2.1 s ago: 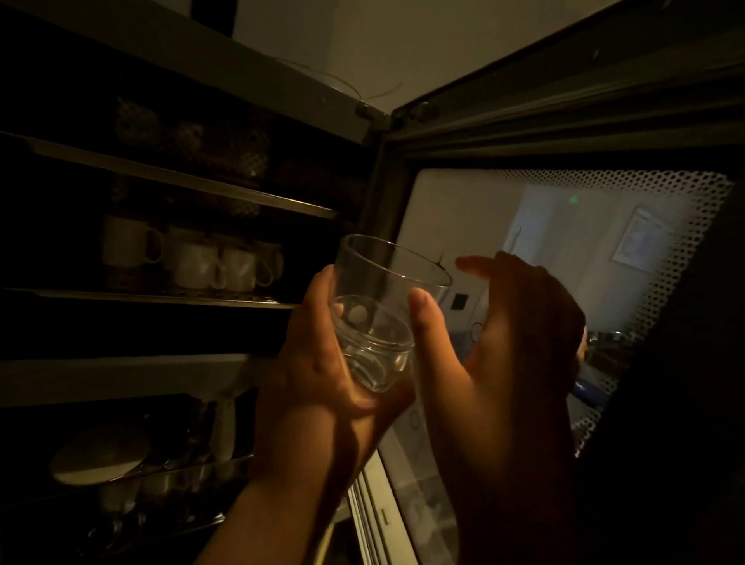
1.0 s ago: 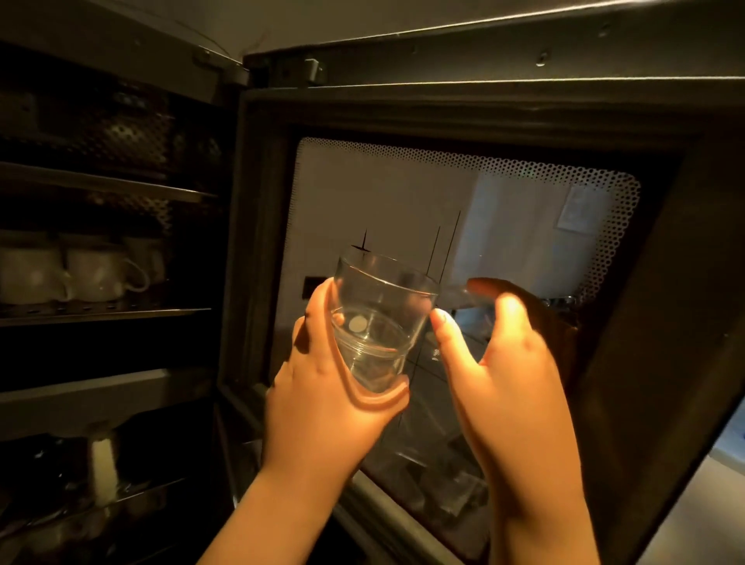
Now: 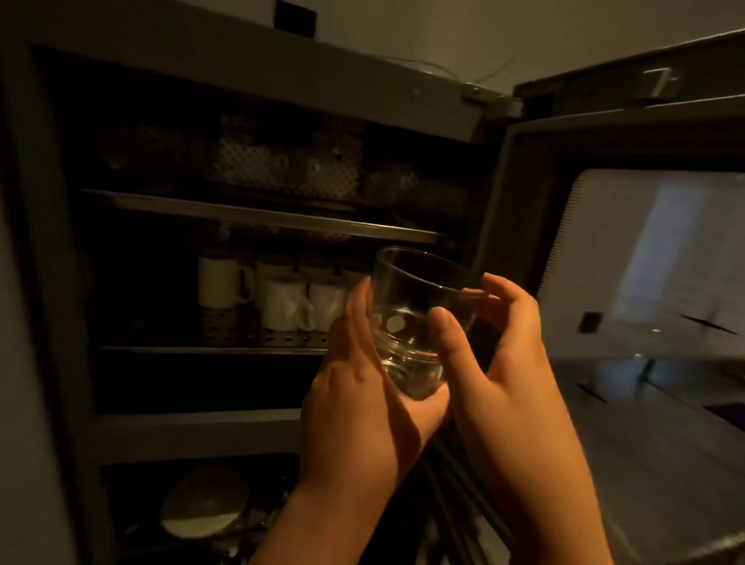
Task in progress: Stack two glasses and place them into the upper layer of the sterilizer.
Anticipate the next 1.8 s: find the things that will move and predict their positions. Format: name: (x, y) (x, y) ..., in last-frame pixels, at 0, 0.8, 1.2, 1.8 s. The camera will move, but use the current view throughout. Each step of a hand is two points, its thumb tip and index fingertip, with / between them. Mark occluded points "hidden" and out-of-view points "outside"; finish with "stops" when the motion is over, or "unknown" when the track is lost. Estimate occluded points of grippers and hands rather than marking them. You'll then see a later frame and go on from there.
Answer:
tall clear glass: (421, 312) (320, 235) (336, 180) (371, 179)
short clear glass: (410, 361) (305, 265) (291, 246) (218, 194)
left hand: (466, 374)/(368, 268) (330, 275)/(284, 204) (338, 269)/(276, 200) (286, 215)/(179, 125)
right hand: (449, 319)/(480, 256) (273, 260)/(324, 218) (288, 205)/(348, 163) (349, 176)/(394, 172)

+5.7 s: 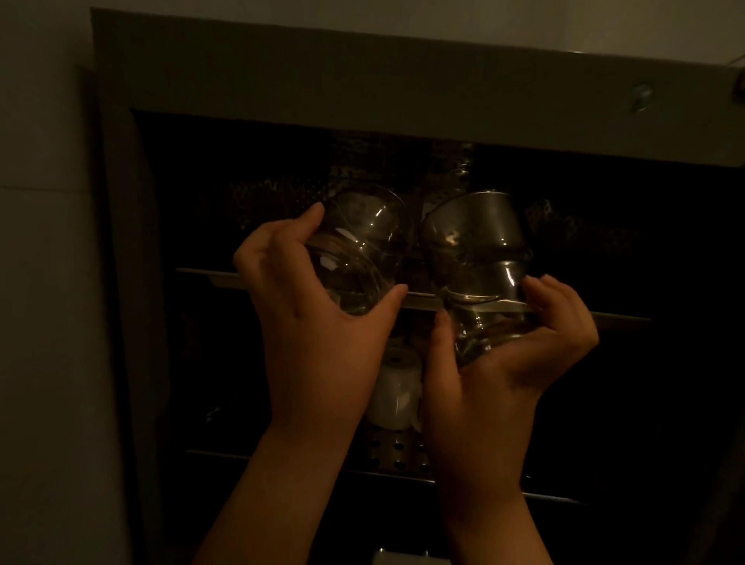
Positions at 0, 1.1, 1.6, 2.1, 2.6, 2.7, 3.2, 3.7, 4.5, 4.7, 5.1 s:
tall clear glass: hidden (498, 253) (497, 242) (486, 237) (477, 227) (473, 226) (476, 231) (475, 241) (460, 247) stops
short clear glass: (355, 250) (370, 235) (384, 232) (389, 228) (388, 227) (388, 226) (392, 228) (390, 236) (384, 248) stops
left hand: (407, 297)/(317, 212) (415, 261)/(346, 181) (423, 252)/(380, 198) (425, 241)/(385, 194) (424, 231)/(394, 209) (424, 232)/(395, 213) (414, 232)/(394, 222) (417, 230)/(393, 211) (424, 316)/(396, 278) (424, 334)/(392, 264) (521, 456)/(479, 357)

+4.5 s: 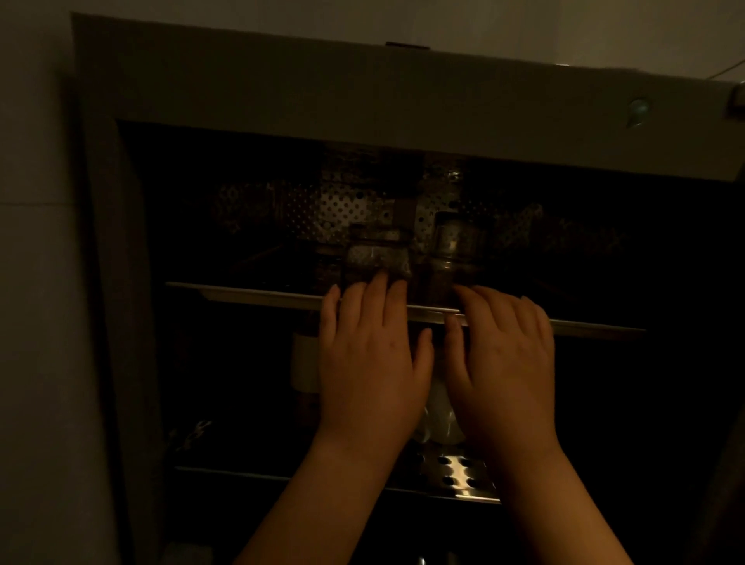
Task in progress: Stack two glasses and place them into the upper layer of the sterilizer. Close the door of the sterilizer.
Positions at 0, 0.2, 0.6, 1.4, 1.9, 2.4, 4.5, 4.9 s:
left hand: (422, 329)/(392, 289) (421, 347)/(388, 276) (521, 473)/(478, 371) unknown
right hand: (455, 316)/(462, 287) (455, 334)/(476, 285) (558, 451)/(589, 369) unknown

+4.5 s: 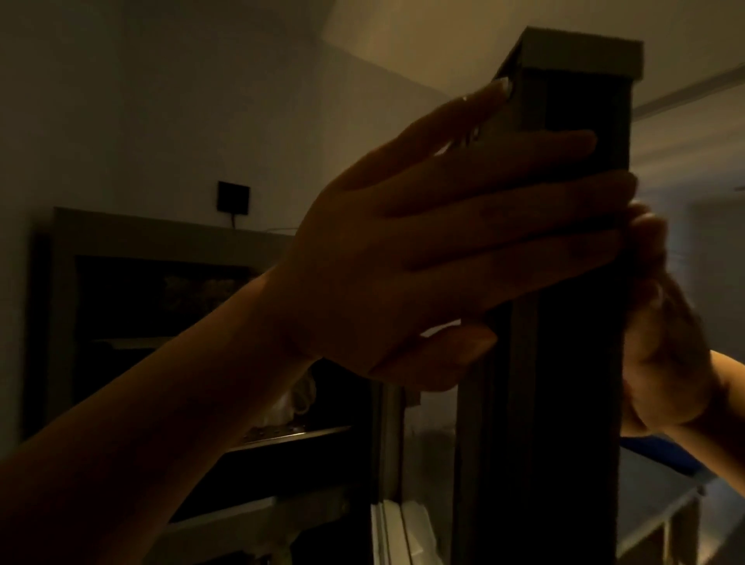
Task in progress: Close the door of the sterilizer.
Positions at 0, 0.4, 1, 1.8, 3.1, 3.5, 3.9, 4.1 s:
upper sterilizer door with glass window and red control panel: hidden hidden (308, 367) (269, 391) (251, 423) stops

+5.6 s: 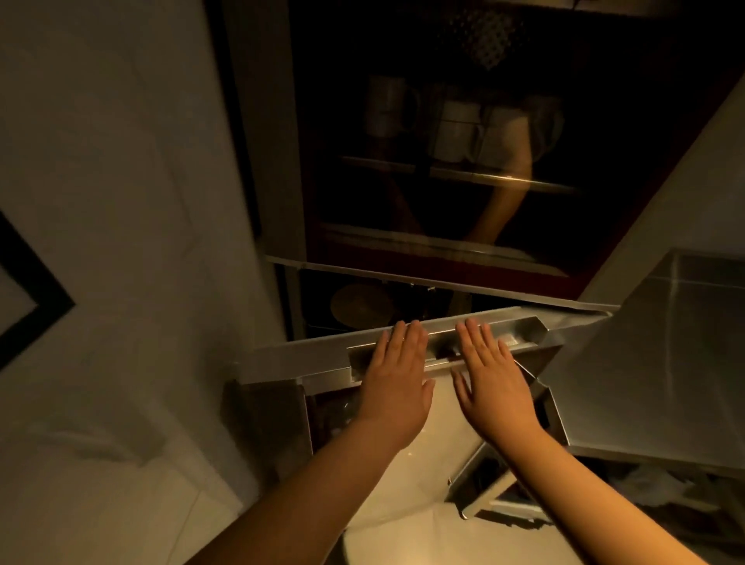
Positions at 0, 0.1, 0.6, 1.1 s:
lower sterilizer door with recessed metal handle: (413, 425) (414, 414) (427, 375) (430, 367)
left hand: (432, 367)/(423, 321) (432, 363)/(414, 318) (417, 340)/(404, 303) (403, 340)/(400, 302)
right hand: (450, 368)/(460, 321) (445, 372)/(454, 325) (432, 361)/(432, 313) (431, 358)/(432, 304)

